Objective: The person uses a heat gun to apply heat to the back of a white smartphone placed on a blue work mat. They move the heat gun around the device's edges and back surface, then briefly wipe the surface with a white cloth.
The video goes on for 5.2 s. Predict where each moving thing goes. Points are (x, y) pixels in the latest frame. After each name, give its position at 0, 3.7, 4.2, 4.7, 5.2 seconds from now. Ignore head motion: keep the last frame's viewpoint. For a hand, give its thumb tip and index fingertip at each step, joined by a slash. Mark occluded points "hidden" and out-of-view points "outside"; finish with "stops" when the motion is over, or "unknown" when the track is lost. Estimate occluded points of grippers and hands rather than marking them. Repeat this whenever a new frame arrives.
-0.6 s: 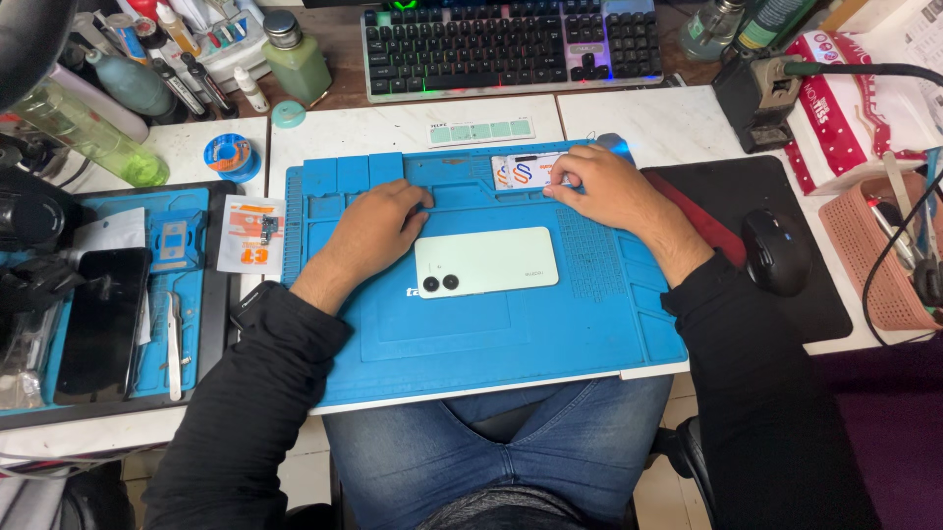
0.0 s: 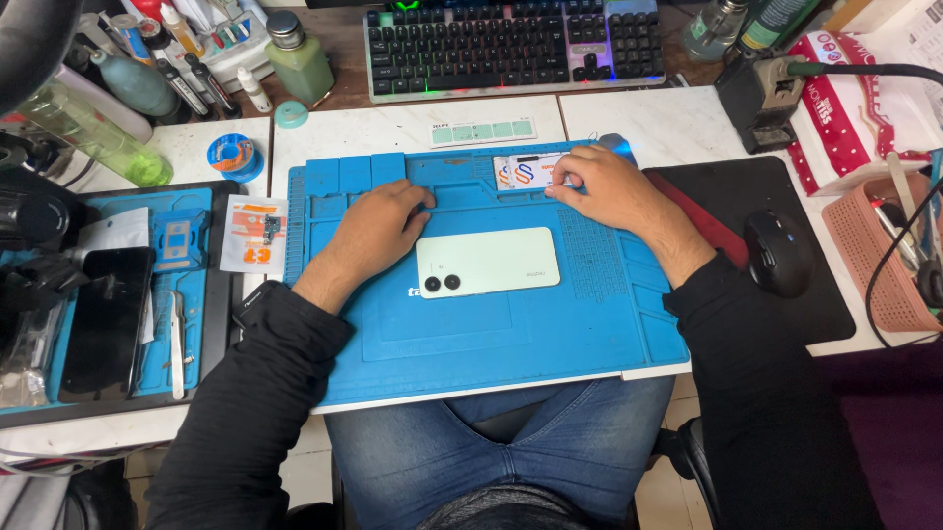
white smartphone: (488, 262) (486, 239) (484, 237) (478, 241) (476, 242)
right hand: (543, 199)/(554, 189) (537, 274)/(526, 209) (533, 271)/(523, 207) (526, 277)/(518, 212) (526, 279)/(518, 214)

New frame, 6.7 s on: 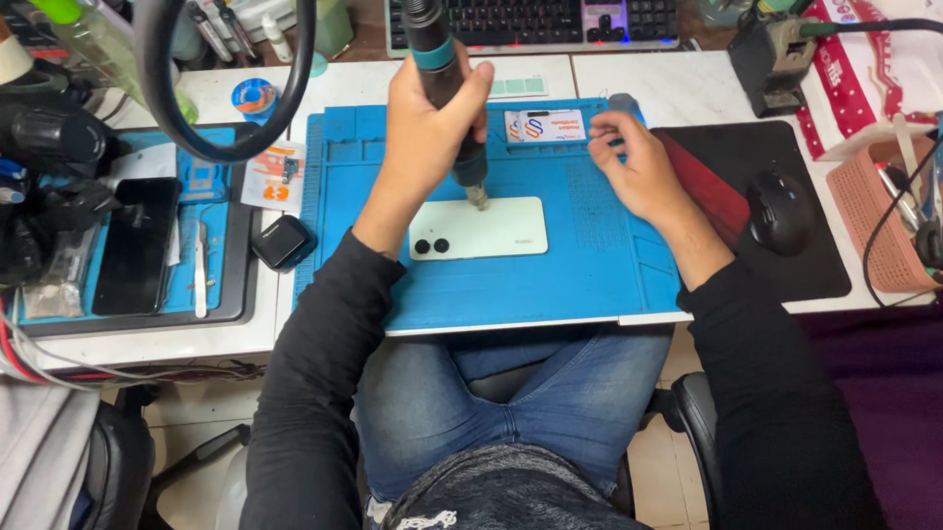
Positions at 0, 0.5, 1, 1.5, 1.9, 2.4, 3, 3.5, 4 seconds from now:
black heat gun with teal ring and hose: (446, 96) (549, 98) (342, 84) (318, 99) (344, 100) (350, 105) (355, 113) (353, 119) (366, 121)
left hand: (489, 70)/(468, 72) (594, 82)/(573, 80) (376, 38)/(358, 56) (329, 36)/(313, 67) (373, 55)/(353, 65) (383, 67)/(361, 79) (385, 76)/(363, 86) (381, 80)/(356, 88) (401, 89)/(378, 98)
right hand: (580, 141)/(584, 117) (566, 184)/(568, 151) (536, 265)/(526, 203) (539, 264)/(528, 197) (543, 275)/(527, 209) (541, 282)/(526, 203) (542, 278)/(528, 207) (538, 274)/(527, 204) (534, 269)/(524, 202)

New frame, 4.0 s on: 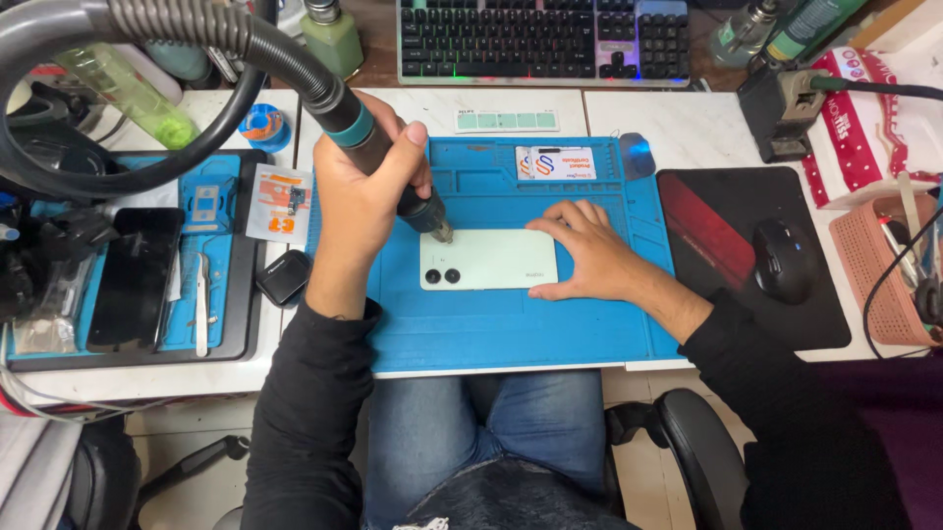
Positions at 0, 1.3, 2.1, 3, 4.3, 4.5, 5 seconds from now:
black heat gun with teal ring and hose: (383, 159) (502, 174) (493, 158) (404, 169) (568, 183) (550, 153) (561, 219)
left hand: (420, 129)/(396, 136) (547, 158)/(523, 169) (540, 143)/(518, 145) (450, 150)/(429, 154) (617, 175)/(593, 174) (602, 141)/(580, 140) (615, 217)/(587, 221)
right hand: (537, 297)/(530, 230) (544, 301)/(536, 233) (573, 215)/(586, 213) (577, 213)/(580, 204) (579, 213)/(575, 188) (575, 214)/(577, 204) (583, 209)/(584, 203)

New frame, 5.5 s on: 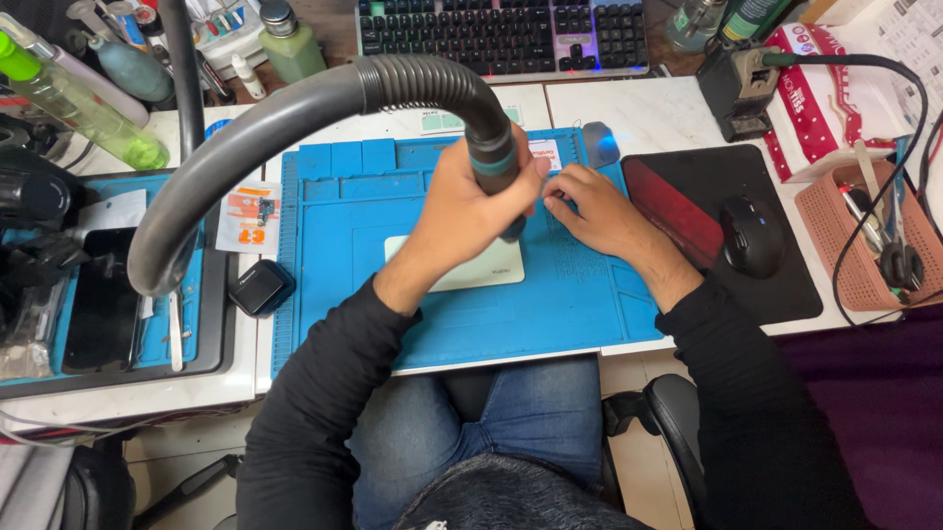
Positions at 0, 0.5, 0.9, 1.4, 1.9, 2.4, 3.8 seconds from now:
black heat gun with teal ring and hose: (498, 177) (509, 177) (501, 164) (472, 211) (362, 219) (334, 180) (511, 219)
left hand: (546, 167)/(521, 178) (554, 178)/(531, 179) (550, 161)/(525, 168) (521, 205)/(497, 206) (413, 203)/(383, 205) (375, 157)/(351, 159) (559, 230)/(533, 223)
right hand: (547, 205)/(551, 196) (548, 210)/(550, 197) (546, 209)/(551, 202) (537, 259)/(529, 207) (518, 284)/(511, 223) (524, 280)/(514, 216) (564, 185)/(566, 178)

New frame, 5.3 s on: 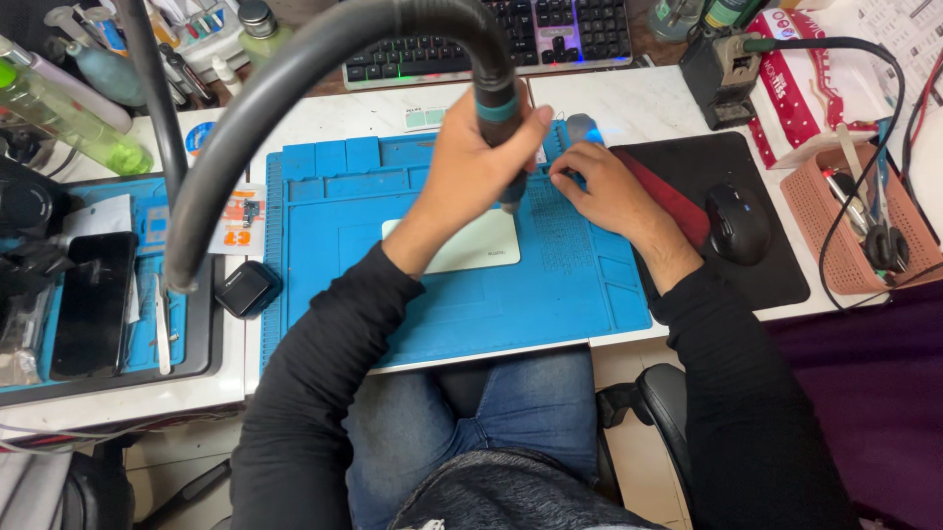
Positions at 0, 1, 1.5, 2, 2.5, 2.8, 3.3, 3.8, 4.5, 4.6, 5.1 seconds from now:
black heat gun with teal ring and hose: (501, 130) (319, 232) (347, 144) (508, 142) (510, 214) (413, 226) (336, 200) (487, 130) (410, 147) (335, 152) (294, 122)
left hand: (547, 118)/(527, 120) (371, 218)/(340, 220) (397, 126)/(372, 128) (551, 139)/(532, 131) (559, 218)/(535, 223) (468, 224)/(439, 229) (385, 181)/(359, 186) (532, 127)/(516, 119) (457, 138)/(434, 135) (387, 140)/(362, 142) (340, 93)/(324, 110)
right hand: (551, 182)/(552, 173) (558, 185)/(559, 178) (561, 191)/(561, 183) (565, 195)/(562, 181) (570, 196)/(564, 180) (564, 195)/(564, 188) (564, 196)/(564, 187) (574, 185)/(572, 174) (574, 180)/(576, 175) (573, 180)/(575, 176) (526, 227)/(529, 216)

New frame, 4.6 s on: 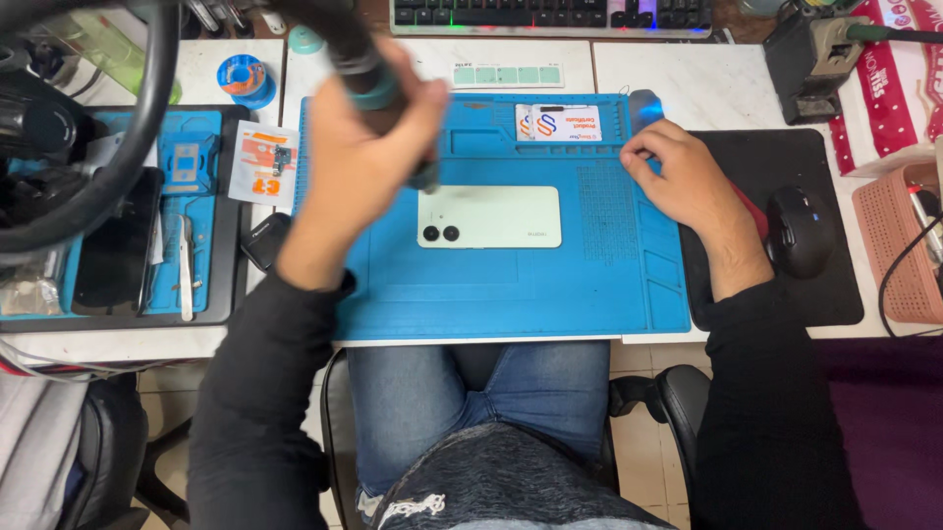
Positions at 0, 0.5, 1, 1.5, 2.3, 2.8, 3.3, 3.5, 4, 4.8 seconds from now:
black heat gun with teal ring and hose: (383, 103) (342, 64) (689, 75) (551, 38) (427, 108) (532, 135) (296, 121) (343, 113) (549, 118) (310, 107)
black earbuds case: (267, 240) hidden hidden hidden (870, 268) (866, 260) (873, 256) (872, 258) (876, 252) (871, 246)
left hand: (441, 95)/(414, 95) (396, 35)/(375, 53) (739, 88)/(729, 33) outside/(601, 7) (476, 88)/(447, 83) (584, 134)/(554, 137) (341, 89)/(309, 101) (385, 87)/(352, 87) (600, 108)/(571, 115) (350, 72)/(318, 82)
right hand: (623, 160)/(626, 156) (567, 206)/(572, 194) (211, 280)/(184, 213) (344, 326)/(330, 280) (846, 270)/(860, 267) (833, 273)/(863, 258) (844, 272)/(870, 266) (865, 282)/(877, 273) (901, 268)/(910, 253) (881, 391)/(886, 373)

